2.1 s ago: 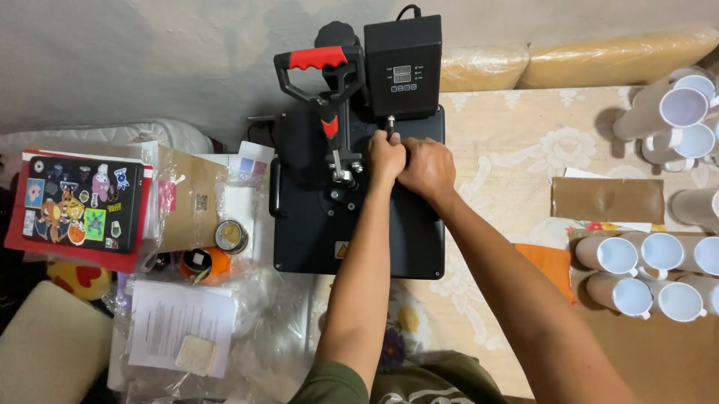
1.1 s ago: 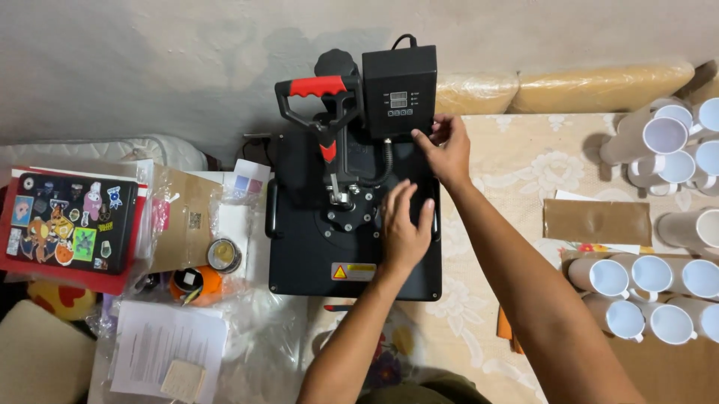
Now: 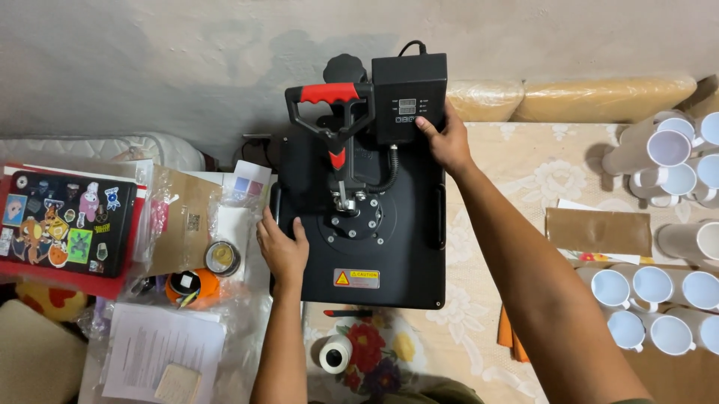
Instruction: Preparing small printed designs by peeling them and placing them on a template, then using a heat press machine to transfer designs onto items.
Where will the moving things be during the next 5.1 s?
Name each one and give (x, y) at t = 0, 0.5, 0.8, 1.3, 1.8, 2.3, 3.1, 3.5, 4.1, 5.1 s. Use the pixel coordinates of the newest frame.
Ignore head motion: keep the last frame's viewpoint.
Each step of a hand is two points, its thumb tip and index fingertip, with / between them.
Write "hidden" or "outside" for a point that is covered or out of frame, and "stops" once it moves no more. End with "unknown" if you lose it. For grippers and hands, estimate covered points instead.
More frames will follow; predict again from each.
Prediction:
black heat press: (357, 215) (357, 215) (357, 215) (357, 215) (360, 201) (337, 204) (277, 152) stops
blank white sheet: hidden hidden hidden hidden hidden (374, 236) (374, 236) (374, 236) (372, 243) (359, 264)
left hand: (295, 220)/(265, 207) (299, 227)/(264, 208) (305, 242)/(267, 220) (343, 250)/(338, 240) (451, 219)/(438, 189) (418, 241)/(413, 209) (263, 227)/(275, 206) (260, 220)/(264, 202) (347, 267)/(331, 261) (341, 258)/(322, 255)
right hand: (411, 114)/(429, 93) (419, 144)/(437, 116) (441, 237)/(452, 215) (462, 362)/(463, 354) (446, 367)/(449, 357) (449, 365)/(451, 359) (447, 363)/(451, 360) (442, 349)/(443, 344) (412, 280)/(419, 275) (404, 266)/(411, 259)

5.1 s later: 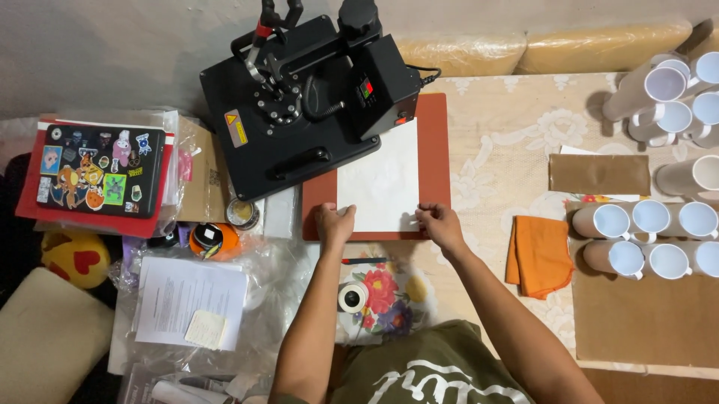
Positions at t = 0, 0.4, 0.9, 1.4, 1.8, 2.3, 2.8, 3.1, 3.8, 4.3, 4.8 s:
black heat press: (291, 105) (291, 105) (293, 105) (326, 147) (368, 152) (371, 154) (378, 154) (394, 157) stops
white packs in clear plastic bag: (252, 190) (252, 190) (252, 190) (252, 190) (252, 190) (252, 190) (252, 190) (252, 190) (252, 190) (259, 206) (260, 222)
small round jar: (242, 212) (242, 212) (242, 212) (242, 212) (242, 212) (242, 212) (242, 212) (242, 212) (242, 212) (242, 220) (242, 236)
left hand: (355, 208)/(335, 207) (344, 210)/(328, 207) (308, 179)/(298, 156) (394, 210)/(383, 176) (456, 210)/(455, 179) (406, 263)/(401, 244) (295, 268)/(288, 261) (294, 249)/(292, 247) (286, 244)/(290, 257) (274, 222)/(289, 245) (284, 234)/(295, 256)
right hand: (414, 211)/(420, 207) (477, 144)/(501, 127) (449, 252)/(452, 242) (417, 236)/(426, 211) (443, 187)/(455, 158) (439, 174)/(454, 144) (441, 177)/(457, 145) (371, 227)/(377, 210) (273, 201)/(262, 151) (260, 209)/(266, 166) (264, 233)/(268, 189)

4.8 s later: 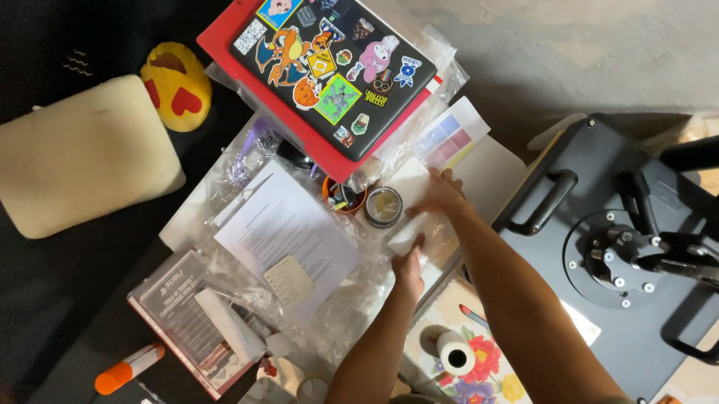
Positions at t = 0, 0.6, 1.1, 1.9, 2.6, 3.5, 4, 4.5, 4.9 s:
stack of printed text papers: (285, 241) (285, 241) (285, 241) (260, 235) (236, 256) (222, 274) (218, 284) (210, 286) (200, 304)
white packs in clear plastic bag: (416, 208) (396, 237) (393, 241) (392, 241) (367, 261) (354, 274) (349, 281) (346, 282) (344, 286)
small round jar: (384, 205) (361, 232) (362, 229) (362, 230) (338, 249) (323, 265) (317, 274) (313, 277) (309, 281)
left hand: (426, 233)/(406, 251) (401, 259)/(381, 275) (323, 230)/(323, 222) (330, 223)/(314, 218) (308, 238)/(300, 233) (293, 252)/(290, 246) (289, 259)/(287, 249) (290, 265)/(283, 246) (272, 266)/(257, 244)
right hand: (404, 216)/(430, 169) (380, 244)/(405, 199) (382, 244)/(406, 197) (382, 243)/(409, 195) (359, 262)/(385, 213) (347, 276)/(374, 229) (340, 283)/(368, 235) (336, 286)/(366, 238) (332, 289)/(364, 244)

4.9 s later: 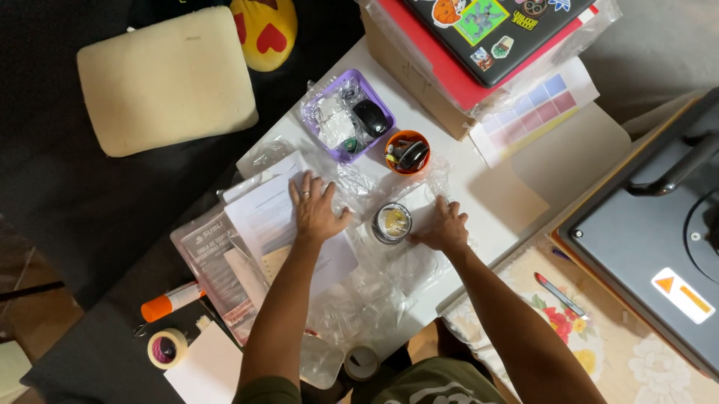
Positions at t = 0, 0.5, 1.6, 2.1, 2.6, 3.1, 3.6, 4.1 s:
color swatch printed sheets: (532, 110) (532, 110) (532, 110) (532, 107) (531, 111) (525, 120) (517, 117) (501, 143)
stack of printed text papers: (283, 228) (273, 248) (265, 247) (288, 242) stops
left hand: (344, 210)/(334, 186) (331, 220)/(321, 195) (327, 225)/(311, 204) (351, 216)/(332, 195) (496, 158)/(501, 141) (513, 71)/(538, 42) (518, 58)/(541, 27) (502, 43)/(534, 10)
right hand: (402, 240)/(438, 201) (398, 246)/(432, 206) (430, 207)/(451, 195) (486, 144)/(510, 156) (494, 152)/(499, 156) (501, 135)/(516, 146) (496, 133)/(511, 137) (490, 158)/(504, 159)

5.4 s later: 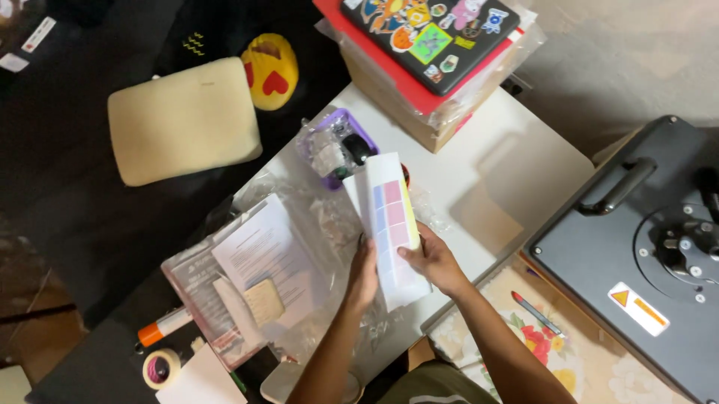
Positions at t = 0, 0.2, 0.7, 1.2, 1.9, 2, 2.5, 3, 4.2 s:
color swatch printed sheets: (390, 228) (336, 240) (250, 268) stops
red and black pen: (537, 313) (537, 313) (537, 313) (537, 313) (543, 316) (545, 320) (561, 328) outside (271, 385)
left hand: (382, 237)/(385, 232) (349, 267)/(341, 264) (265, 288)/(225, 278) (422, 324)/(411, 299) (526, 324)/(539, 297) (524, 316)/(539, 302) (541, 317)/(552, 317) outside outside
right hand: (397, 254)/(399, 220) (359, 280)/(372, 240) (398, 334)/(401, 317) (478, 380)/(481, 363) outside outside outside (564, 333)/(571, 320) (491, 401)/(493, 399)

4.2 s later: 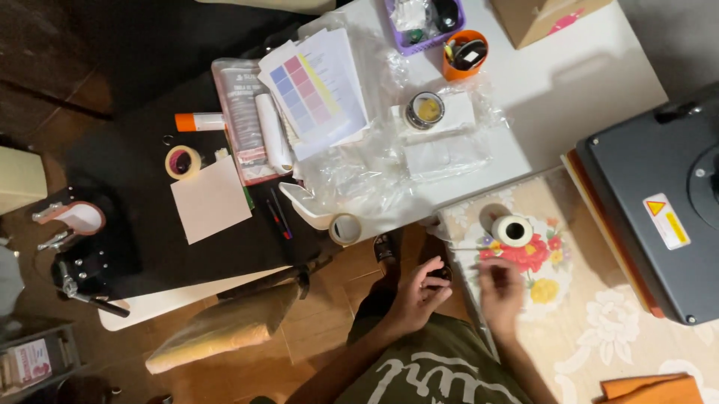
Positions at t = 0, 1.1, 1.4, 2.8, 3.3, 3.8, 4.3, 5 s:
tall white tape roll: (512, 231) (512, 231) (512, 231) (323, 259) (242, 260) (236, 242) (228, 248) (236, 242)
thin beige tape roll: (345, 229) (345, 229) (345, 229) (319, 252) hidden hidden hidden hidden
left hand: (448, 291)/(439, 259) (272, 226)/(266, 226) (337, 243)/(319, 239) (331, 262)/(321, 246) (258, 272)/(246, 258) (248, 257)/(242, 255) (237, 249)/(223, 242) (255, 232)/(229, 226)
right hand: (482, 269)/(486, 266) (486, 283)/(494, 273) (494, 287)/(504, 281) (340, 266)/(329, 257) (262, 266)/(258, 257) (238, 245)/(254, 240) (287, 271)/(266, 247) (453, 314)/(463, 291)

